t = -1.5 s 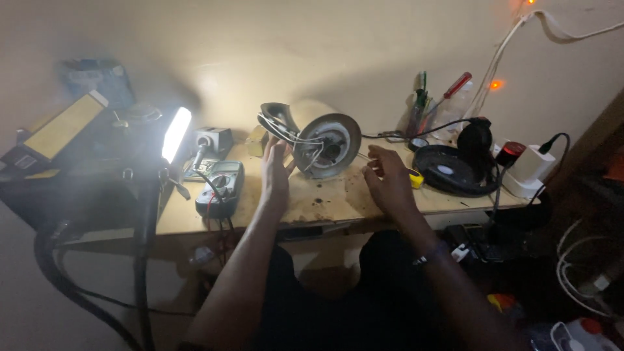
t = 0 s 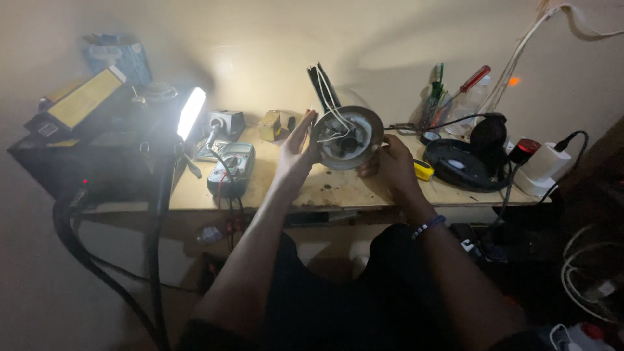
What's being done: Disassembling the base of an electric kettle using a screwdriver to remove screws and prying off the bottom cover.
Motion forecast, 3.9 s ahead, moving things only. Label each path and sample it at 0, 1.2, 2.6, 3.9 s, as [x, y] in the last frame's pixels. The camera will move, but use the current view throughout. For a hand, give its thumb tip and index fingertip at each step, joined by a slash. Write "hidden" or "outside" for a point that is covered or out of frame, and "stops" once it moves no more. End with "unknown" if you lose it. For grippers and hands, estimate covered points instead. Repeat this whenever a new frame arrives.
electric kettle with exposed base: [346, 135] [341, 134] [334, 119] [333, 132]
left hand: [317, 162]/[314, 110] [315, 152]/[305, 113] [304, 132]/[296, 121] [314, 151]/[307, 140]
right hand: [374, 146]/[370, 139] [375, 145]/[373, 136] [367, 144]/[374, 118] [370, 147]/[371, 121]

